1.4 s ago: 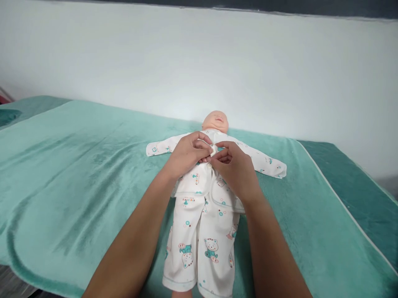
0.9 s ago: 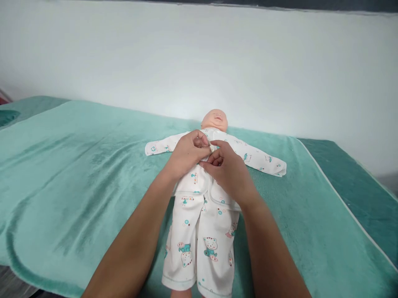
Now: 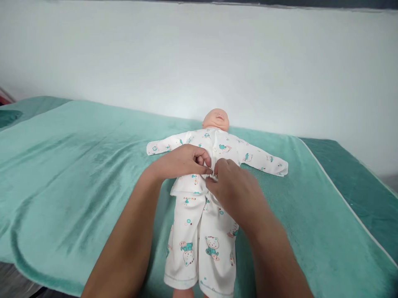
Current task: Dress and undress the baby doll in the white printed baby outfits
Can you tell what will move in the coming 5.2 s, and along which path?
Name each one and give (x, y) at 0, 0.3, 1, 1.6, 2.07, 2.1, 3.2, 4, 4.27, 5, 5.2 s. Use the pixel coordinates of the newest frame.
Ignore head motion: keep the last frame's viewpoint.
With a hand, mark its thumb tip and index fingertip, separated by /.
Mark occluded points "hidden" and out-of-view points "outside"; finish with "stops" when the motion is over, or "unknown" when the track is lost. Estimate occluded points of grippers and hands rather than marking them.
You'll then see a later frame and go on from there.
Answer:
left hand: (212, 171)/(207, 170) (210, 171)/(205, 172) (217, 160)/(210, 160) (217, 159)/(210, 159) (218, 160)/(211, 159) (218, 161)/(211, 159) (217, 160)/(210, 160) stops
right hand: (215, 176)/(217, 176) (214, 180)/(214, 173) (224, 161)/(232, 173) (216, 156)/(219, 169) (218, 151)/(220, 164) (218, 151)/(220, 163) (214, 164)/(212, 157) (214, 169)/(216, 161) (213, 169)/(217, 162) stops

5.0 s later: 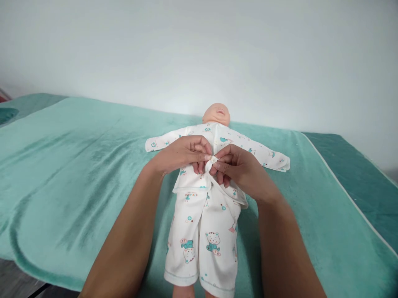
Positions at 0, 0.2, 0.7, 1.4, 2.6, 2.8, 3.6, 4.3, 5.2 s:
left hand: (215, 157)/(209, 155) (215, 156)/(210, 156) (215, 162)/(212, 158) (212, 160)/(211, 159) (217, 157)/(208, 156) (217, 156)/(209, 158) (204, 162)/(211, 159) (209, 164)/(211, 153) (212, 162)/(210, 153)

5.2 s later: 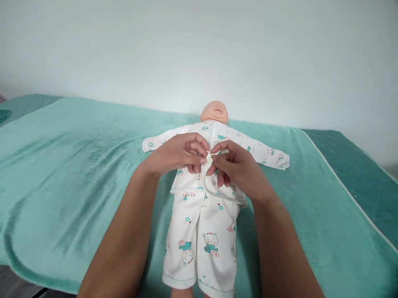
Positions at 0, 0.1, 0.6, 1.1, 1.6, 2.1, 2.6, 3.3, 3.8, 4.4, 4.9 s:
white printed baby shirt: (210, 160) (209, 159) (210, 158) (209, 159) (209, 158) (211, 158) (209, 157) (212, 150) (213, 151) (205, 157) (205, 157)
left hand: (209, 161)/(207, 152) (207, 162)/(207, 153) (209, 152)/(206, 149) (213, 131)/(222, 124) (212, 130)/(217, 122) (213, 133)/(222, 132) (212, 134)/(219, 139) (159, 144)/(156, 132) (143, 142)/(147, 127) (159, 192)/(170, 178) (176, 286)/(170, 262)
right hand: (212, 157)/(212, 153) (212, 156)/(212, 153) (218, 149)/(220, 149) (214, 145)/(212, 131) (215, 133)/(210, 128) (218, 130)/(214, 123) (221, 132)/(219, 124) (256, 151)/(258, 143) (281, 162)/(280, 151) (230, 218)/(232, 190) (220, 283)/(224, 272)

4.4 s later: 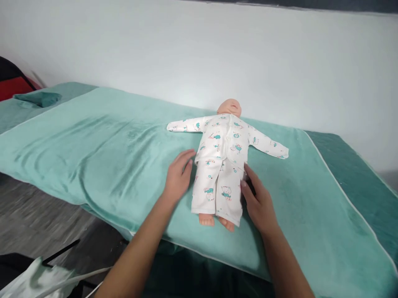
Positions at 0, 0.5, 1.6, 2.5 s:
left hand: (189, 161)/(197, 152) (201, 221)/(200, 202) (202, 217)/(205, 216) (183, 175)/(182, 173)
right hand: (241, 182)/(243, 164) (231, 222)/(234, 216) (234, 231)/(236, 234) (268, 167)/(263, 166)

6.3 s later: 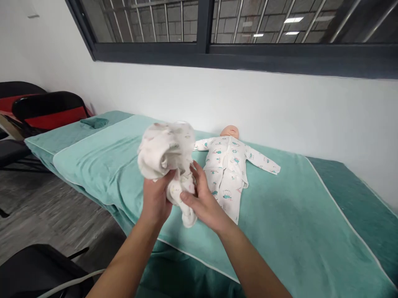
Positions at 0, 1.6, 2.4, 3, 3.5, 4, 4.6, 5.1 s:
bundle of cream printed baby clothes: (169, 161) (298, 195) (298, 191) stops
left hand: (176, 166)/(173, 153) (197, 174)/(196, 172) (228, 138)/(234, 138) stops
right hand: (178, 195)/(193, 159) (287, 198)/(301, 186) (236, 142)/(232, 138) stops

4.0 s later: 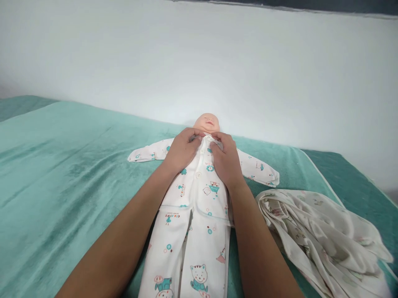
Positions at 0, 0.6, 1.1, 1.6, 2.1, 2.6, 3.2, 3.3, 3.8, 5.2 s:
left hand: (200, 137)/(206, 136) (203, 136)/(206, 138) (204, 140)/(208, 138) (204, 140)/(207, 142) (202, 137)/(204, 139) (201, 138)/(204, 141) (201, 137)/(204, 140) (201, 137)/(204, 140) (204, 141)/(200, 152) (199, 155)/(197, 158)
right hand: (214, 143)/(209, 135) (215, 143)/(210, 137) (215, 143)/(210, 138) (215, 143)/(211, 143) (209, 140)/(211, 139) (209, 141)/(211, 140) (212, 137)/(212, 139) (213, 136)/(213, 137) (220, 134)/(221, 135) (211, 163)/(202, 155)

